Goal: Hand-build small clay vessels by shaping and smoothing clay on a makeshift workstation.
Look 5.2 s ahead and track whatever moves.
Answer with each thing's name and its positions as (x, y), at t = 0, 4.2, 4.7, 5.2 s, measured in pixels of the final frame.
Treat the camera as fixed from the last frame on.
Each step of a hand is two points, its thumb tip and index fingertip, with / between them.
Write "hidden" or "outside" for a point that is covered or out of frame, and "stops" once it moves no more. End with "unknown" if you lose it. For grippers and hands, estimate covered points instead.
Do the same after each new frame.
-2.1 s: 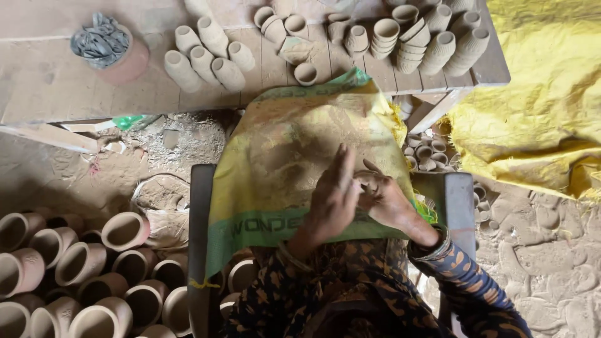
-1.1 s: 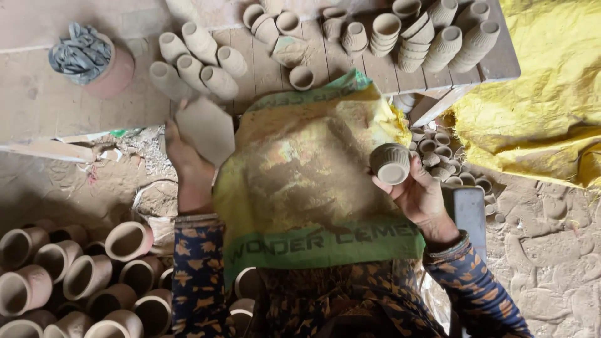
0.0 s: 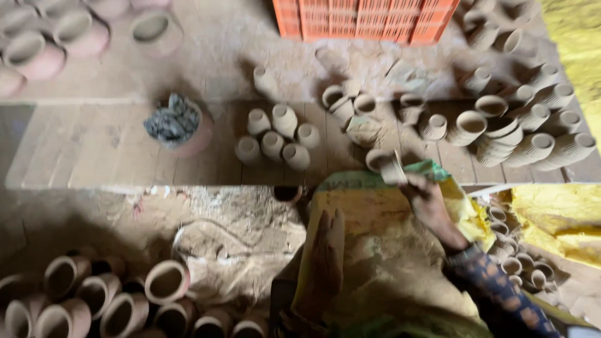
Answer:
flat grey sanding sheet: (337, 230) (335, 213) stops
left hand: (329, 242)/(329, 214) (326, 218)/(328, 199) stops

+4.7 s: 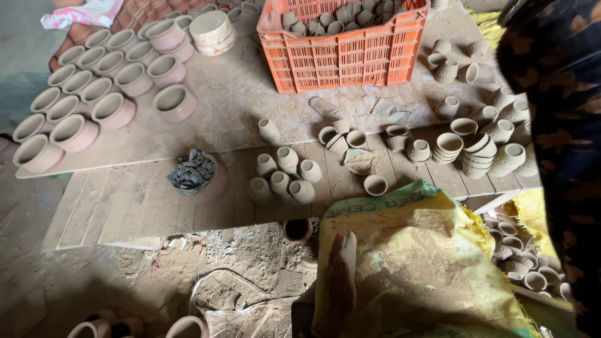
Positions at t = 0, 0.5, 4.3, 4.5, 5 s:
small ribbed clay cup: hidden hidden (419, 156) (431, 174) (485, 218)
flat grey sanding sheet: (349, 253) (348, 256) (376, 274) (374, 282) (372, 285)
left hand: (342, 260)/(343, 239) (342, 262)/(342, 240) (365, 274)/(365, 255) (364, 281)/(363, 260) (365, 295)/(367, 274)
right hand: (536, 80)/(548, 61) (447, 24)/(458, 20) (441, 159)/(414, 161) (449, 179)/(426, 186) (491, 218)/(490, 222)

